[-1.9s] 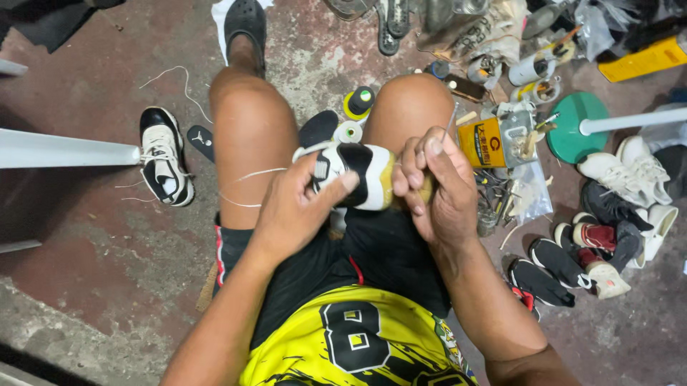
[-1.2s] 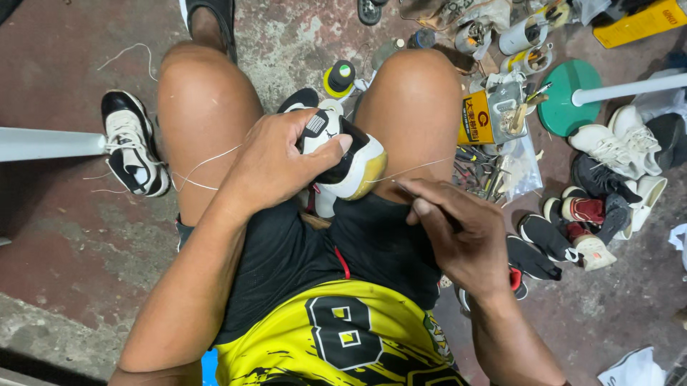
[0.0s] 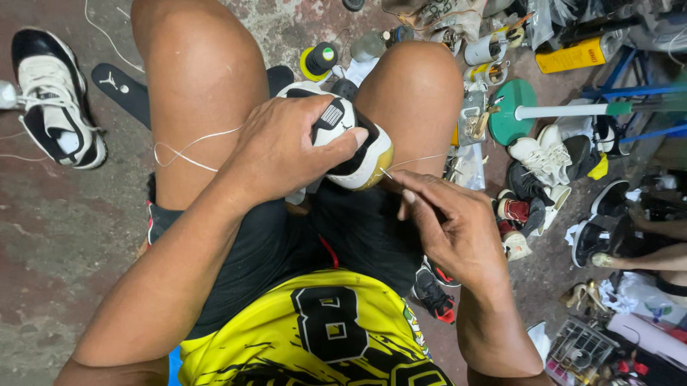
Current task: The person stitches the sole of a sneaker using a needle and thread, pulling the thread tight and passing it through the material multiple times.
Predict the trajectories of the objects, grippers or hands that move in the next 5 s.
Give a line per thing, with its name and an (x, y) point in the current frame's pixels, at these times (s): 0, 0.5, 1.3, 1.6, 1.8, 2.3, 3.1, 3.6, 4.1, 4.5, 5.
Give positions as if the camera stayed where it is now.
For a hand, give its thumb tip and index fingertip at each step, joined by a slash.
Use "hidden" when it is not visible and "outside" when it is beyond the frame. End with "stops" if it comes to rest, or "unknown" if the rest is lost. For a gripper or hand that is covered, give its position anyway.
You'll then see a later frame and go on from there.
black and white sneaker with yellowish sole: (341, 142) (338, 137) (343, 135) (341, 131) (328, 136) (332, 142) (349, 155) (342, 155) (339, 148) (347, 154) (356, 165)
stitching awl: (413, 193) (400, 186) (405, 180) (403, 177) (429, 174) (442, 176) (443, 188) hidden hidden hidden (438, 181)
white stitching thread: (185, 150) (185, 150) (185, 150) (185, 150) (157, 152) (172, 164) hidden hidden hidden hidden (421, 176)
left hand: (359, 140)/(328, 131) (363, 159)/(338, 134) (366, 153)/(340, 135) (367, 150)/(331, 135) (272, 140)/(264, 145) (266, 186)/(253, 145) (339, 173)/(343, 166) (323, 180)/(312, 175) (323, 183)/(322, 183) (327, 176)/(332, 181) (341, 174)/(337, 186)
right hand: (411, 197)/(395, 173) (413, 201)/(391, 176) (403, 183)/(404, 175) (385, 169)/(395, 160) (403, 174)/(409, 162) (405, 162)/(415, 158) (407, 180)/(415, 170) (405, 192)/(410, 186) (396, 189)/(411, 181) (408, 189)/(415, 176) (404, 192)/(445, 180)

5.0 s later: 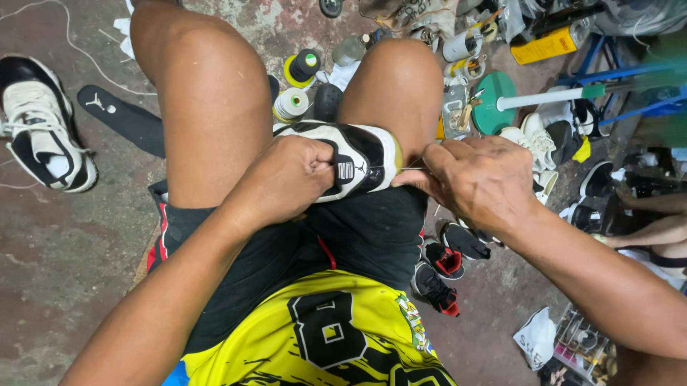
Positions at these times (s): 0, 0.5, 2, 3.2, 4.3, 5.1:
black and white sneaker with yellowish sole: (346, 161) (332, 162) (351, 157) (328, 157) (329, 167) (351, 156)
stitching awl: (427, 169) (453, 167) (424, 189) (442, 147) (423, 195) (420, 177)
white stitching thread: (410, 166) (408, 169) (378, 188) (388, 169) (379, 183) (257, 189)
left hand: (332, 171)/(329, 184) (311, 177)/(318, 183) (362, 170)/(371, 127) (395, 220)/(397, 121) (264, 179)/(277, 172) (329, 179)/(310, 188)
right hand: (395, 183)/(435, 167) (417, 174)/(469, 167) (403, 201)/(409, 194) (422, 140)/(431, 138) (386, 209)/(391, 146) (379, 193)/(401, 132)

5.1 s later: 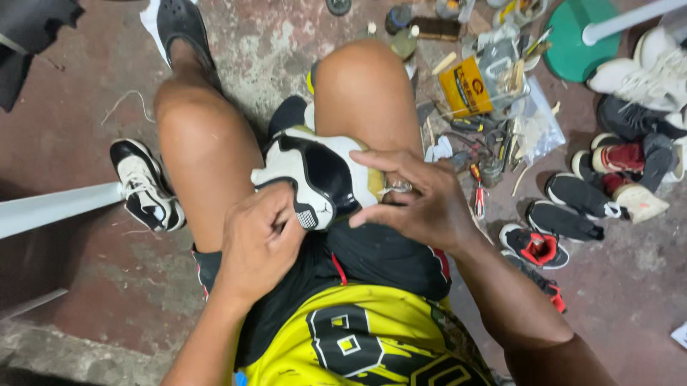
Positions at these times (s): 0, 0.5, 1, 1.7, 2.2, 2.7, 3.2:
black and white sneaker with yellowish sole: (319, 178) (316, 178) (311, 176) (296, 177) (305, 176) (312, 178) (323, 181)
stitching awl: (397, 188) (404, 190) (406, 180) (399, 213) (426, 183) hidden hidden
white stitching thread: (254, 215) (210, 222) (196, 215) (190, 215) (181, 214) (187, 218) (212, 224)
left hand: (298, 206)/(280, 218) (131, 219)/(121, 248) (297, 216)/(290, 205) (280, 197)/(274, 201) (266, 196)/(263, 197) (288, 211)/(277, 212) (305, 221)/(282, 227)
right hand: (356, 210)/(363, 144) (359, 214)/(361, 155) (362, 212)/(367, 151) (379, 243)/(375, 138) (402, 180)/(411, 193) (353, 187)/(368, 195) (402, 90)/(407, 134)

